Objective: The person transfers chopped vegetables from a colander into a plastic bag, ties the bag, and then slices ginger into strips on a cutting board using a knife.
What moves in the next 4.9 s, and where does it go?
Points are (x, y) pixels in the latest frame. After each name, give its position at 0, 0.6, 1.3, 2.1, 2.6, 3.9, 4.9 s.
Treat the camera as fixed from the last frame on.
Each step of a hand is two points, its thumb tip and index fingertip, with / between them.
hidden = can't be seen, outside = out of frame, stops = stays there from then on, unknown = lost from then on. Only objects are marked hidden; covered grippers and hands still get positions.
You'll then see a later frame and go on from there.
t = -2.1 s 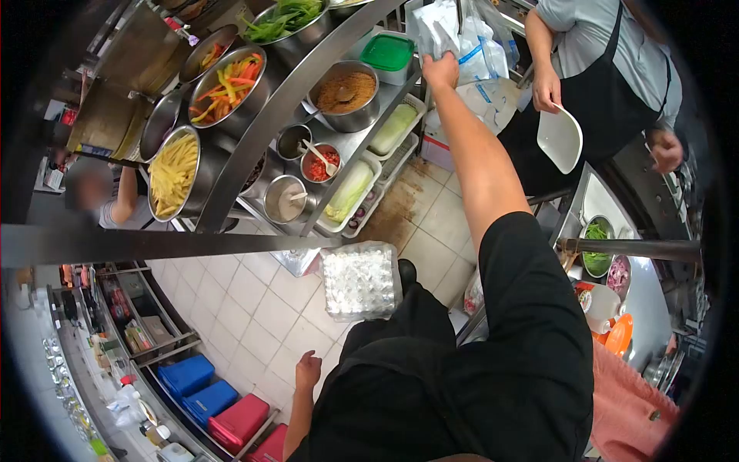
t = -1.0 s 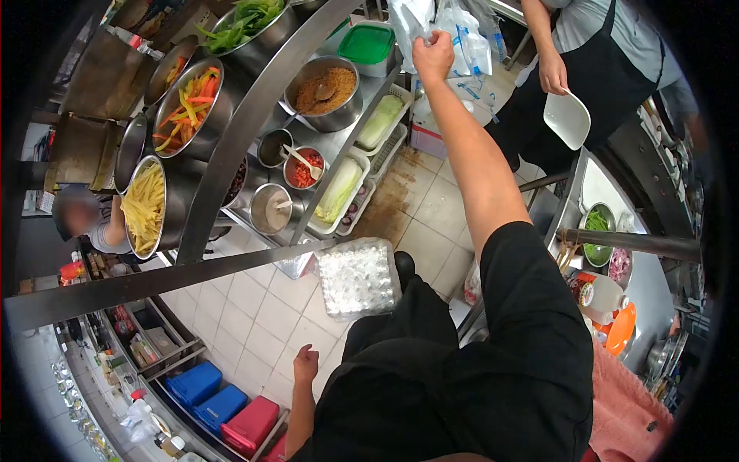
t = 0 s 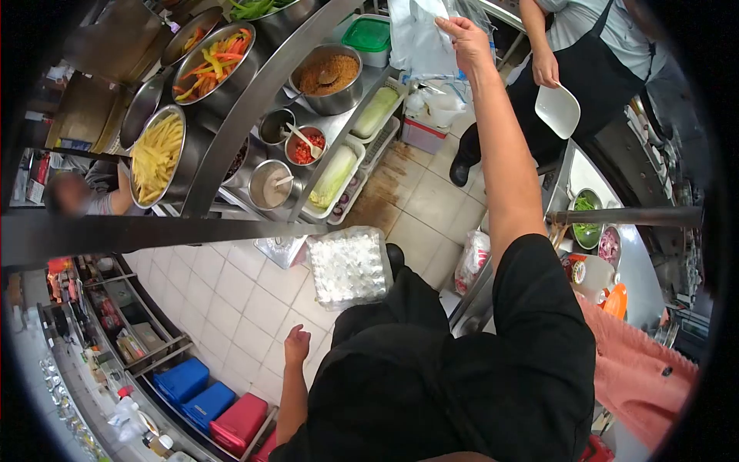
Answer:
white plastic bag: (420, 37) (409, 109) (352, 406) (400, 452) (441, 452) outside (467, 452)
left hand: (308, 333)/(301, 326) (307, 331)/(303, 321) (347, 387)/(350, 376) (396, 445)/(398, 439) (431, 460)/(433, 453) outside outside/(450, 458)
right hand: (439, 22)/(444, 22) (394, 145)/(397, 137) (361, 405)/(354, 396) (413, 448)/(413, 445) (441, 455)/(444, 450) outside (560, 402)/(560, 396)

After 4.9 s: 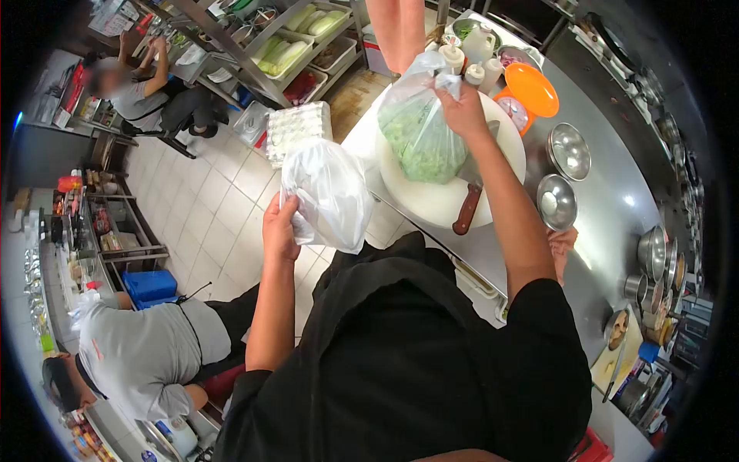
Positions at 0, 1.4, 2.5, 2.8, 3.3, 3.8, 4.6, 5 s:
white plastic bag: (327, 194) (403, 123) (407, 152) (419, 149) (412, 170) (392, 139) (387, 128) (397, 129)
clear bag of chopped greens: (421, 129) (407, 133) (414, 150) (425, 154) (417, 181) (398, 146) (393, 132) (401, 134)
left hand: (294, 196)/(298, 188) (354, 144)/(363, 139) (382, 125)/(393, 111) (388, 137)/(398, 127) (396, 136)/(402, 136) (355, 109)/(365, 116) (355, 103)/(364, 106) (388, 108)/(400, 100)
right hand: (433, 90)/(426, 80) (445, 83)/(441, 83) (403, 185)/(399, 177) (402, 156)/(400, 148) (391, 127)/(382, 112) (443, 160)/(444, 154) (456, 93)/(448, 87) (416, 112)/(422, 79)

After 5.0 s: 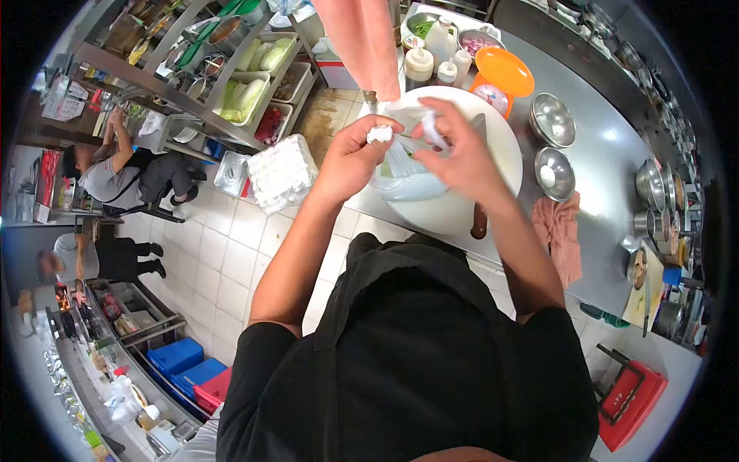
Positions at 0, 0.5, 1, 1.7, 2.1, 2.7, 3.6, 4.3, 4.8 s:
white plastic bag: (406, 164) (409, 156) (422, 154) (392, 154) (238, 206) (227, 202) (272, 132) (401, 129) (384, 126)
clear bag of chopped greens: (406, 164) (418, 155) (425, 158) (398, 153) (242, 213) (228, 205) (272, 134) (401, 129) (384, 126)
left hand: (390, 143)/(400, 132) (372, 131)/(372, 103) (397, 144)/(376, 98) (358, 153)/(329, 113) (245, 193)/(242, 152) (219, 202)/(222, 199) (254, 123)/(260, 117) (254, 167)/(260, 168) (249, 164)/(256, 165)
right hand: (421, 142)/(419, 106) (428, 144)/(424, 102) (441, 125)/(424, 87) (413, 103)/(394, 49) (209, 194)/(188, 145) (240, 192)/(218, 168) (293, 136)/(289, 132) (403, 136)/(412, 146) (333, 167)/(353, 159)

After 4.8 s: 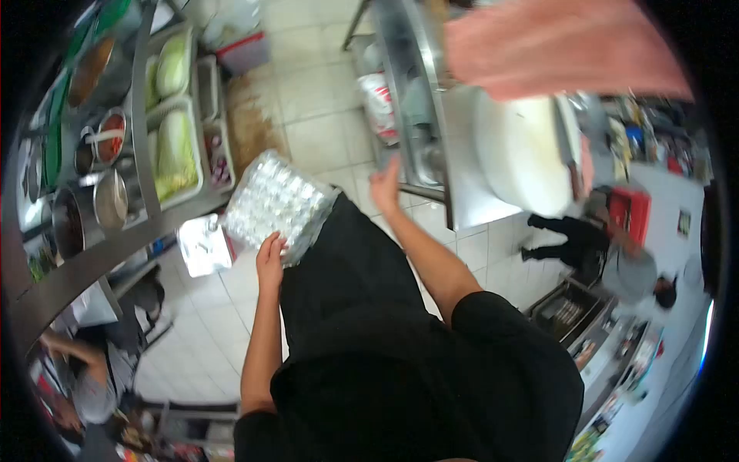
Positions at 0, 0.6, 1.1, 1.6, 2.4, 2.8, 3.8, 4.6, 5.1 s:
small salmon-pink cloth: (585, 165) (585, 165) (585, 165) (585, 165) (604, 170) (609, 165) (623, 161) stops
left hand: (276, 240)/(278, 232) (347, 320)/(356, 291) (490, 303)/(487, 281) (576, 235)/(581, 216) (602, 186)/(609, 175) (609, 176)/(613, 166) (621, 174)/(624, 169) (624, 166)/(625, 162) (625, 166)/(627, 161)
right hand: (375, 174)/(394, 154) (353, 312)/(348, 333) (507, 306)/(499, 305) (563, 294)/(560, 285) (515, 296)/(512, 297) (591, 252)/(589, 251) (629, 172)/(630, 167) stops

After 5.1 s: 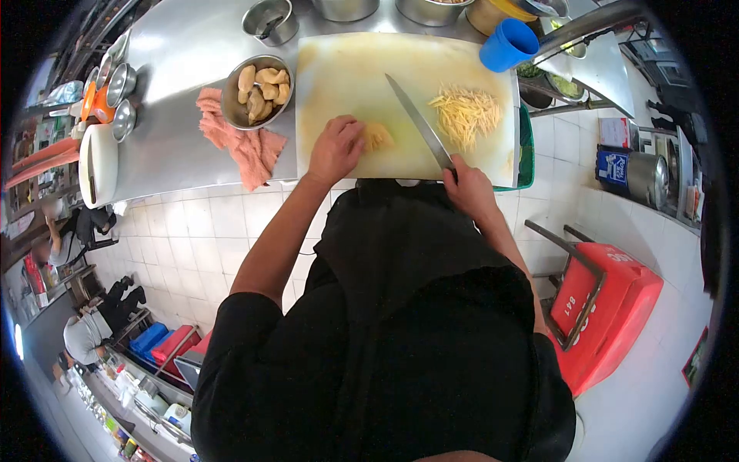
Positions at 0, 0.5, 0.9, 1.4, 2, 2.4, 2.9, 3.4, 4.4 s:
long black-handled knife: (421, 124) (407, 140) (404, 152) (396, 143) (403, 151) (402, 150) (395, 139) (389, 134) (400, 151)
left hand: (360, 140)/(363, 125) (370, 138)/(374, 133) stops
right hand: (447, 173)/(455, 167) (443, 197)/(433, 158) (447, 217)/(427, 173) (434, 200)/(419, 162) (445, 210)/(425, 169) (447, 214)/(429, 171) (437, 197)/(422, 163) (430, 191)/(416, 157) (446, 215)/(427, 174)

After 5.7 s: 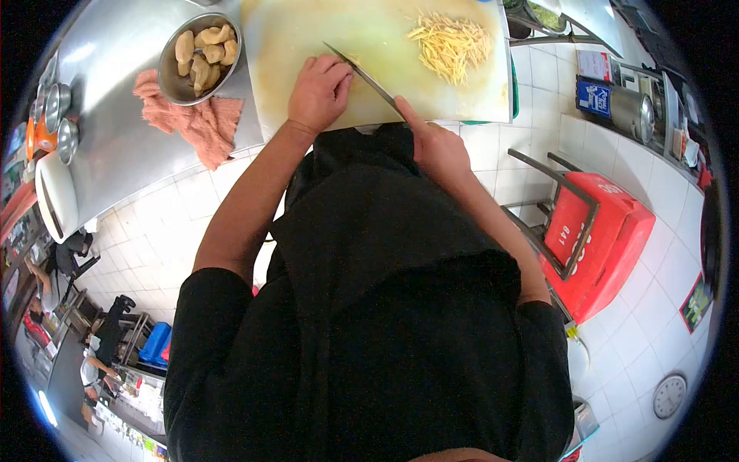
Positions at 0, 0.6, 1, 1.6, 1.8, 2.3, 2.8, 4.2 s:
long black-handled knife: (366, 80) (363, 77) (381, 94) (378, 93) (361, 77) (362, 80) (377, 94) (377, 97)
right hand: (421, 138)/(400, 96) (418, 136)/(399, 100) (446, 166)/(420, 119) (440, 161)/(414, 115) (415, 133)/(396, 97) (422, 146)/(397, 102) (436, 162)/(409, 113) (441, 170)/(414, 120)

